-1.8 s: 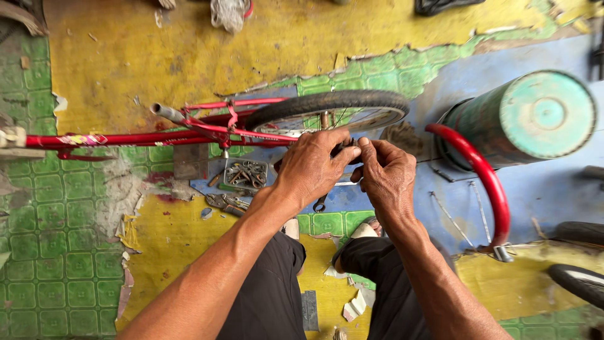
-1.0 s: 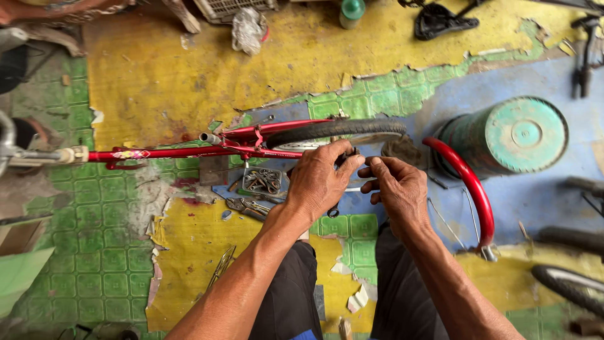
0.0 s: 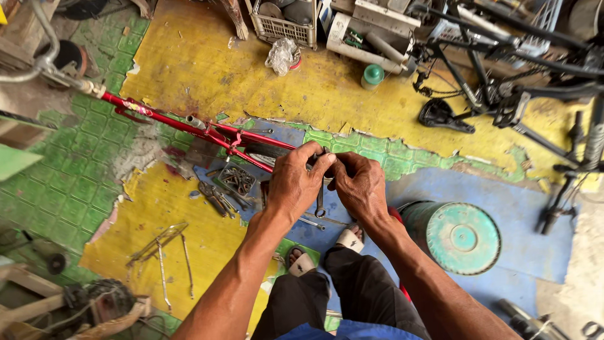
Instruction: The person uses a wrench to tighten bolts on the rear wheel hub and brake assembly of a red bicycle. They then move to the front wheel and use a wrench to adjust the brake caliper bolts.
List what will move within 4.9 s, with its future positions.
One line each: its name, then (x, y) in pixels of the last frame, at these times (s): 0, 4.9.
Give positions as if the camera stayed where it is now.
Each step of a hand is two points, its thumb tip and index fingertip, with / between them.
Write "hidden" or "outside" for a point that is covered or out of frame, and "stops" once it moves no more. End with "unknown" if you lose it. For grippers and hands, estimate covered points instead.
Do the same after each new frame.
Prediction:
black combination wrench: (320, 196) (305, 129)
left hand: (334, 154)/(324, 159) (301, 107)/(291, 110)
right hand: (334, 159)/(329, 162) (309, 118)/(306, 118)

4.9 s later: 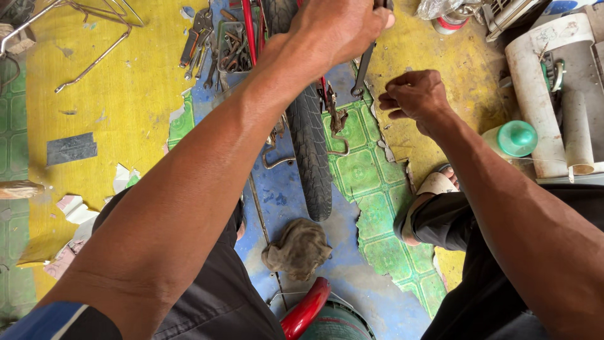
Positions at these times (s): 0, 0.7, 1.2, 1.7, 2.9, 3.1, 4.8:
red bicycle: (283, 24) (283, 24) (289, 34) (293, 42) (290, 42) (290, 60) (280, 66)
black combination wrench: (365, 60) (387, 58) (388, 79) (381, 85) (372, 122) (375, 108) (351, 143)
left hand: (403, 13)/(384, 3) (406, 1)/(384, 18) unknown
right hand: (387, 82)/(384, 82) (389, 48)/(381, 49) (383, 50)/(376, 51) (375, 56)/(370, 56) (353, 94)/(350, 97) (343, 94)/(344, 100) (340, 124)/(332, 121)

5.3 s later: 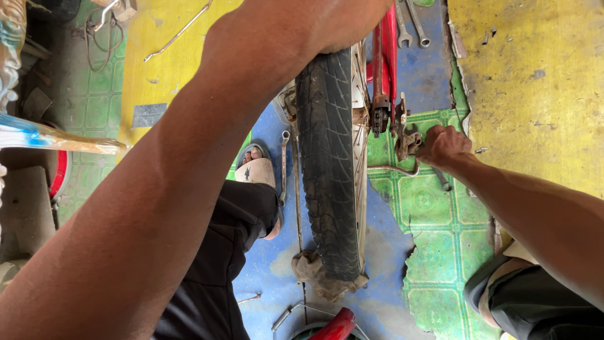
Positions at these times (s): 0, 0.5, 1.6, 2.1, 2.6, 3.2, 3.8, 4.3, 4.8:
red bicycle: (340, 61) (344, 62) (343, 46) (345, 36) (369, 8) (364, 29) (361, 17) outside outside
silver combination wrench: (415, 19) (415, 19) (415, 19) (453, 41) (510, 20) (438, 62) (427, 61) (437, 54) (448, 123)
left hand: outside/(358, 1) outside/(356, 2) outside/(357, 10) outside outside (408, 8)/outside (402, 11)/outside (422, 10)/outside (416, 26)/(397, 38)
right hand: (417, 151)/(422, 144) (383, 72)/(385, 111) (406, 67)/(408, 29) (424, 57)/(447, 50) outside outside/(506, 8) (445, 16)/(467, 16) (458, 11)/(452, 31) (410, 124)/(433, 106)

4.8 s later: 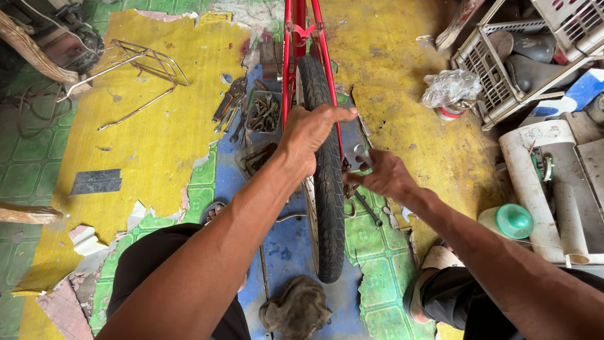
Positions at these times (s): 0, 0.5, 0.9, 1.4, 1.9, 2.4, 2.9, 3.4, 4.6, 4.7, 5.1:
silver combination wrench: (372, 172) (371, 186) (367, 187) (368, 189) (371, 188) (390, 177) (385, 125) (377, 128) (376, 183) stops
left hand: (350, 116)/(341, 122) (349, 129)/(346, 131) (344, 127)/(342, 129) (345, 131)/(340, 130) (342, 126)/(339, 130) (360, 136)/(355, 140) (361, 131)/(353, 136) (362, 128)/(359, 134) (363, 129)/(361, 134) (362, 129)/(360, 134) (359, 137)/(351, 144)
right hand: (346, 177)/(358, 166) (348, 184)/(357, 179) (347, 181)/(357, 184) (352, 179)/(357, 184) (353, 182)/(364, 184) (376, 158)/(371, 161) (393, 100)/(385, 120) (378, 114)/(374, 133) (361, 184)/(361, 181) (375, 168)/(373, 173) (371, 167)/(367, 177)

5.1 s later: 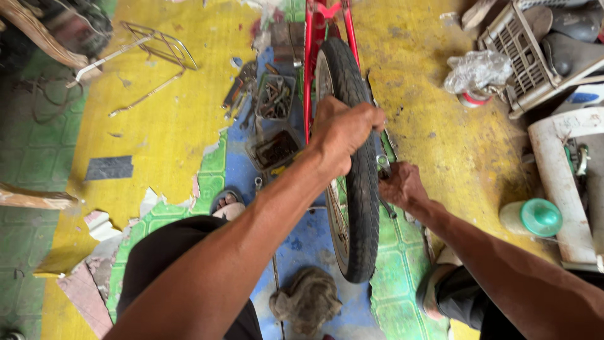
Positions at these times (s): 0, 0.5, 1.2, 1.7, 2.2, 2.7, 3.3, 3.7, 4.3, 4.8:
red bicycle: (339, 77) (340, 79) (334, 81) (332, 81) (320, 83) (323, 84) (321, 85) (322, 85) (322, 84) (330, 84)
silver combination wrench: (392, 181) (390, 176) (389, 173) (382, 176) (389, 183) (390, 182) (391, 181) (398, 172) (419, 107) (399, 121)
left hand: (376, 127)/(367, 133) (359, 70)/(340, 104) (318, 129)/(311, 129) (312, 107)/(314, 129) (305, 104)/(303, 136) (303, 105)/(308, 128) (303, 107)/(307, 131) (304, 107)/(307, 130) (301, 76)/(295, 95) (358, 67)/(355, 72)
right hand: (386, 157)/(382, 168) (384, 157)/(393, 162) (371, 162)/(379, 160) (368, 177)/(375, 185) (370, 187)/(375, 191) (368, 186)/(379, 191) (365, 175)/(374, 181) (369, 184)/(373, 186) (415, 81)/(406, 113) (391, 94)/(392, 125)

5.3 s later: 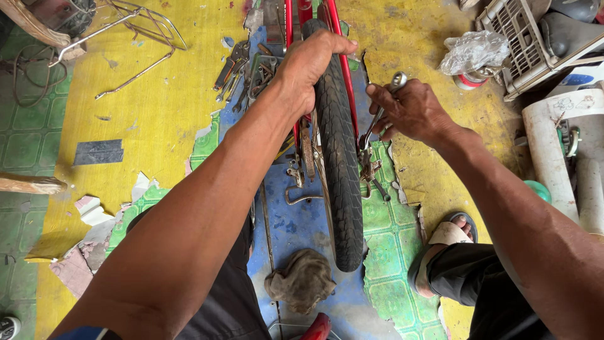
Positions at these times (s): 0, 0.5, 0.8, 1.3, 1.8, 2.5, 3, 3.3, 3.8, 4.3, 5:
silver combination wrench: (382, 110) (383, 99) (387, 101) (395, 128) (391, 145) (383, 130) (375, 141) stops
right hand: (371, 87)/(375, 112) (373, 81)/(379, 107) (382, 84)/(387, 111) (386, 118)/(385, 136) (373, 141)/(374, 151) (375, 149)/(368, 134) (366, 145)/(365, 136) (359, 148)/(352, 140) (367, 149)/(360, 140) stops

